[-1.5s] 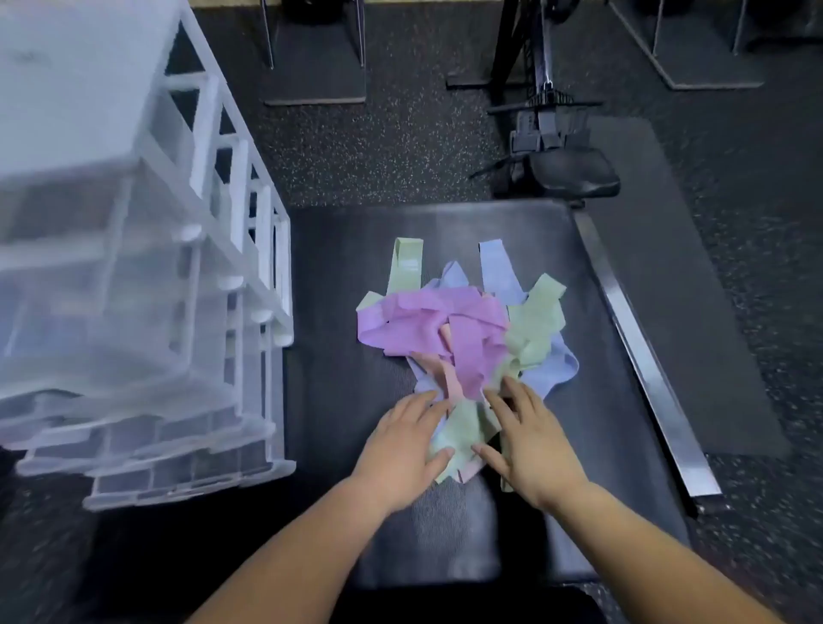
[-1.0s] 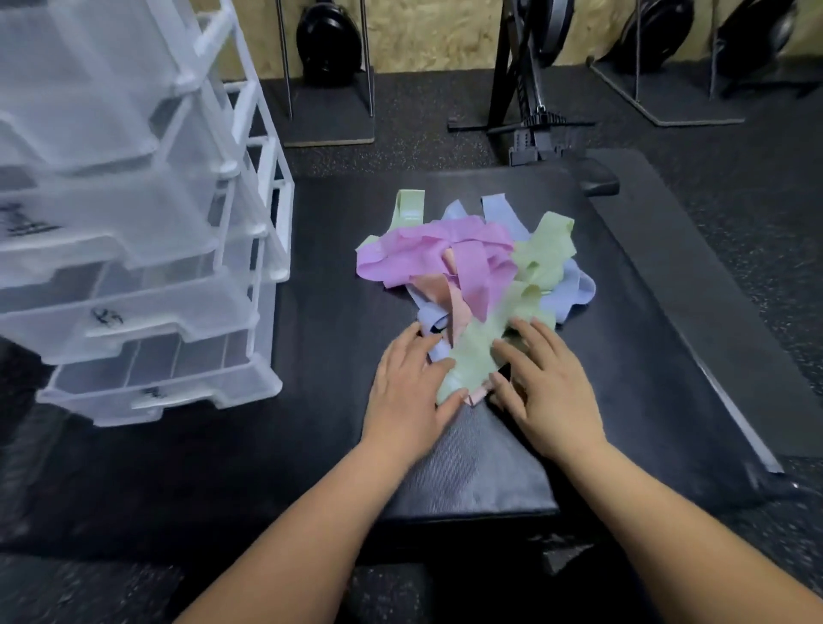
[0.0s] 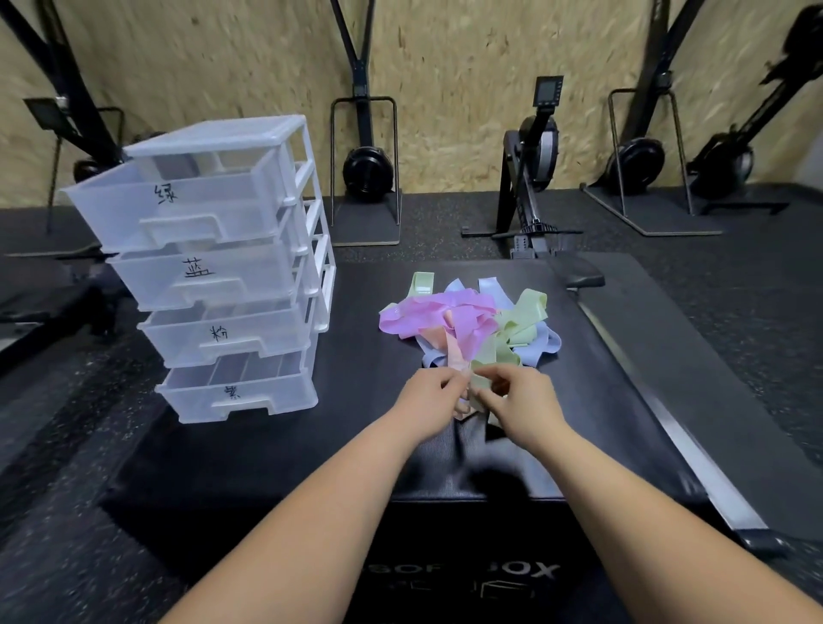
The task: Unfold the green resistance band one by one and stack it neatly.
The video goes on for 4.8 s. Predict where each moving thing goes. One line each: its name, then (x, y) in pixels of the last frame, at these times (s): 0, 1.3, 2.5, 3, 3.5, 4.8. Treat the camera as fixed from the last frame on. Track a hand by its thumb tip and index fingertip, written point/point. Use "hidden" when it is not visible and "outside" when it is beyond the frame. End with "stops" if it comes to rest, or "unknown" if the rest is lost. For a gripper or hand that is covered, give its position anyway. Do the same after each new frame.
green resistance band: (476, 381) (466, 434) (479, 463) stops
green resistance band: (504, 356) (504, 356) (505, 377) (517, 318) (478, 320) (475, 435)
left hand: (470, 372)/(471, 398) (397, 450)/(395, 437) (442, 423)/(452, 410) (460, 342)/(466, 330) (473, 302)/(473, 300) (399, 429)/(393, 420)
right hand: (476, 392)/(471, 378) (548, 422)/(558, 408) (518, 407)/(516, 404) (544, 297)/(534, 293) (491, 282)/(483, 281) (554, 427)/(564, 438)

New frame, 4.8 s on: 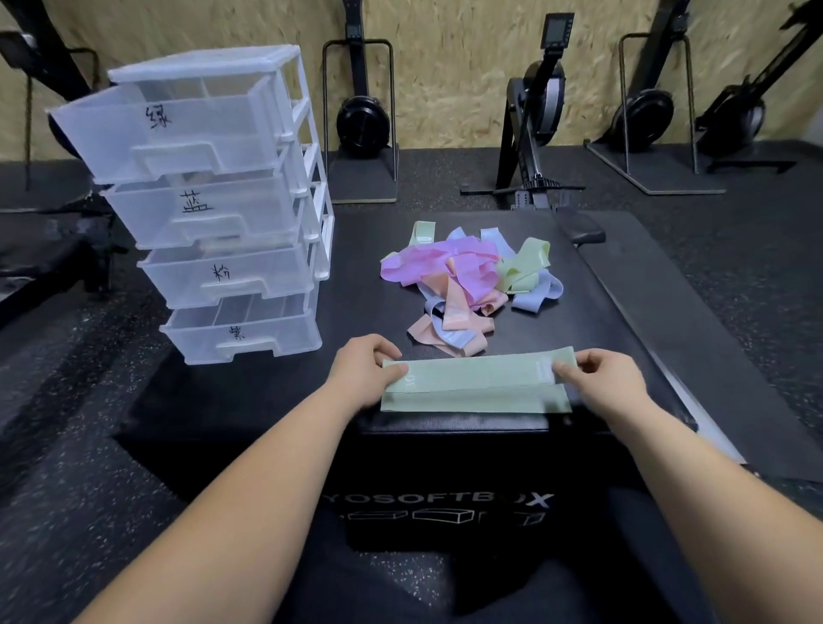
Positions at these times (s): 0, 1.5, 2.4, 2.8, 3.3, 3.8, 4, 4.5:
green resistance band: (478, 372) (466, 388) (473, 388) stops
green resistance band: (529, 260) (529, 260) (531, 242) (514, 255) (491, 229) (467, 252) (461, 266) (461, 269)
left hand: (404, 367)/(398, 358) (407, 400)/(408, 378) (466, 306)/(466, 284) (468, 289)/(471, 272) (473, 210)/(469, 177) (451, 211)/(444, 218) (447, 228)/(447, 222) (436, 227)/(436, 232)
right hand: (556, 365)/(565, 374) (533, 401)/(525, 381) (506, 281)/(506, 276) (519, 251)/(515, 254) (501, 186)/(505, 209) (463, 216)/(466, 218) (458, 235)/(473, 241) (462, 280)/(478, 276)

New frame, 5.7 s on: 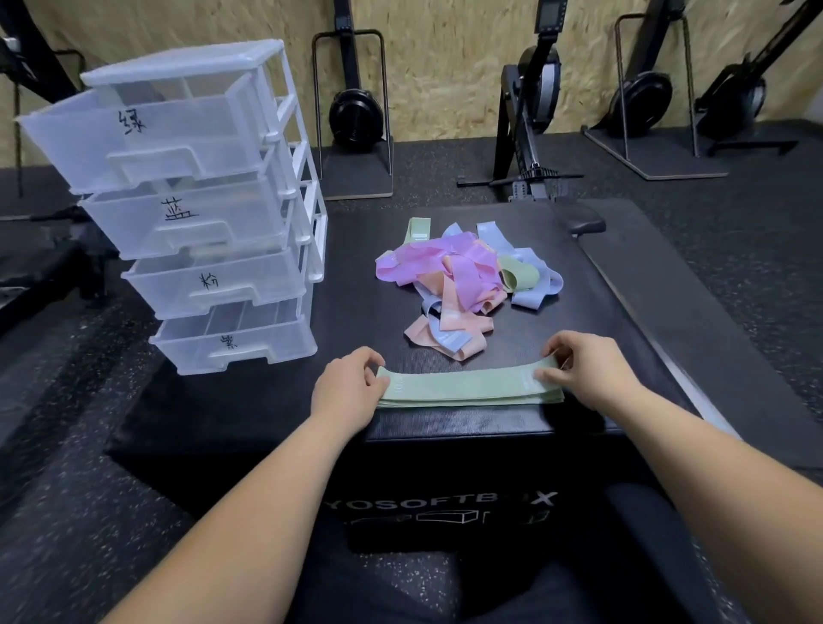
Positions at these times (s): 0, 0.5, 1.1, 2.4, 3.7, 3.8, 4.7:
green resistance band: (518, 273) (518, 273) (518, 273) (515, 258) (465, 255) (464, 263) (456, 268)
left hand: (383, 376)/(383, 368) (403, 399)/(402, 366) (406, 404)/(409, 365) (480, 293)/(477, 272) (468, 207)/(460, 201) (463, 209)/(453, 196) (443, 310)/(440, 298)
right hand: (538, 378)/(547, 362) (537, 408)/(535, 376) (534, 409)/(527, 374) (529, 245)/(523, 246) (466, 222)/(464, 206) (468, 220)/(476, 213) (490, 220)/(500, 214)

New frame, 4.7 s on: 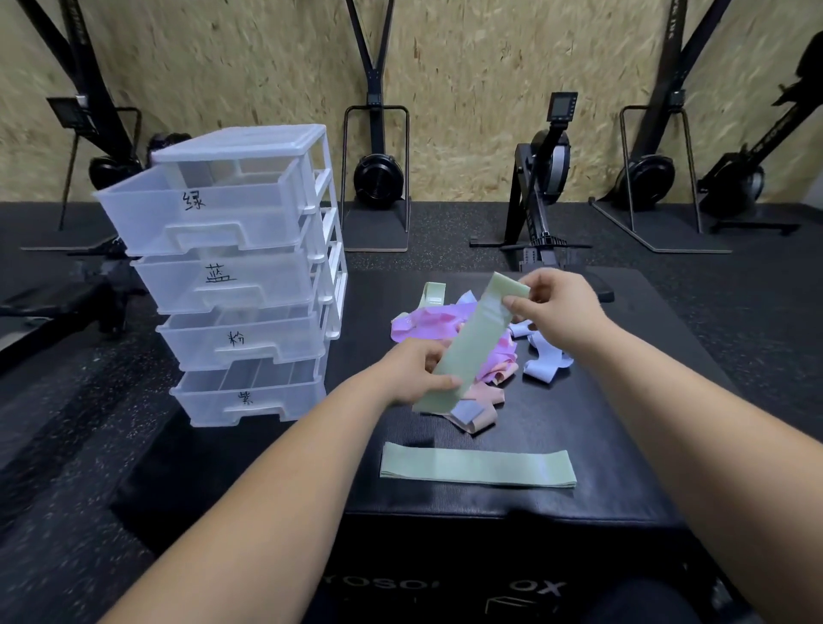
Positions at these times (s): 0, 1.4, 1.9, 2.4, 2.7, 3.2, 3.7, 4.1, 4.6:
green resistance band: (472, 344) (475, 464) stops
green resistance band: (432, 295) (432, 295) (432, 295) (432, 295) (432, 295) (432, 295) (432, 295) (430, 300) (421, 312)
left hand: (458, 385)/(455, 372) (397, 452)/(396, 436) (407, 480)/(416, 440) (416, 470)/(418, 427) (423, 404)/(419, 373) (416, 353)/(401, 326) (416, 352)/(390, 330) stops
right hand: (507, 304)/(516, 299) (554, 473)/(561, 455) (553, 492)/(538, 456) (534, 484)/(524, 435) (494, 404)/(489, 378) (435, 326)/(434, 307) (413, 314)/(412, 319) (418, 317)/(417, 320) (440, 321)/(429, 324)

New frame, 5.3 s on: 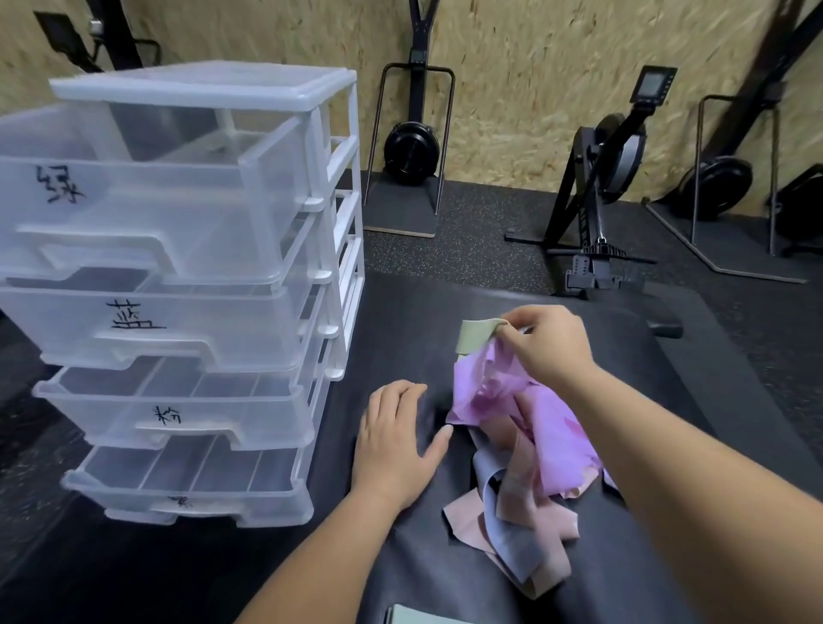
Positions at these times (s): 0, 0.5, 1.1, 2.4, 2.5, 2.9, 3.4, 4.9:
green resistance band: (480, 335) (521, 315) (534, 346) (553, 475) (561, 483) (556, 503) (553, 524) outside
left hand: (447, 425)/(423, 389) (515, 378)/(496, 332) (525, 351)/(506, 310) (580, 464)/(575, 420) (566, 460)/(559, 442) (566, 523)/(560, 505) outside/(491, 588) outside/(419, 603)
right hand: (502, 328)/(497, 335) (556, 280)/(546, 277) (576, 320)/(559, 313) (625, 450)/(589, 399) (631, 446)/(598, 400) (612, 478)/(614, 477) (724, 510)/(717, 502) outside

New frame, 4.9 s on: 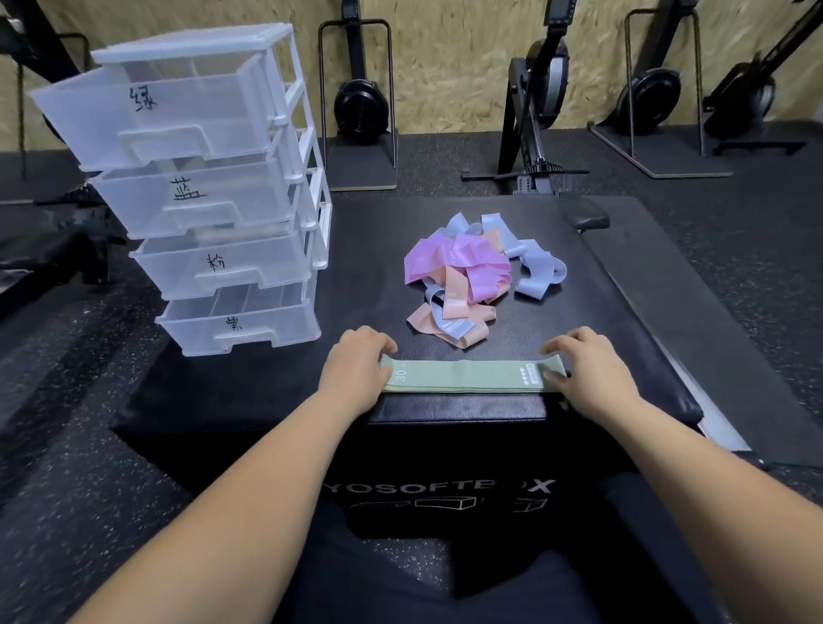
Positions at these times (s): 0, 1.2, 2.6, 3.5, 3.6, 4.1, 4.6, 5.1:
bunch of purple, blue and pink bands: (465, 268) (465, 268) (465, 268) (483, 192) (480, 211) (493, 256) stops
left hand: (385, 364)/(393, 350) (398, 392)/(407, 354) (482, 339)/(475, 313) (449, 300)/(415, 286) (449, 303)/(417, 286) (452, 322)/(427, 285) (524, 387)/(514, 347) (517, 391)/(522, 356)
right hand: (545, 376)/(545, 358) (542, 400)/(519, 360) (493, 323)/(496, 283) (513, 165)/(502, 164) (509, 193)/(497, 188) (523, 296)/(506, 259) (546, 376)/(542, 355) (554, 399)/(536, 360)

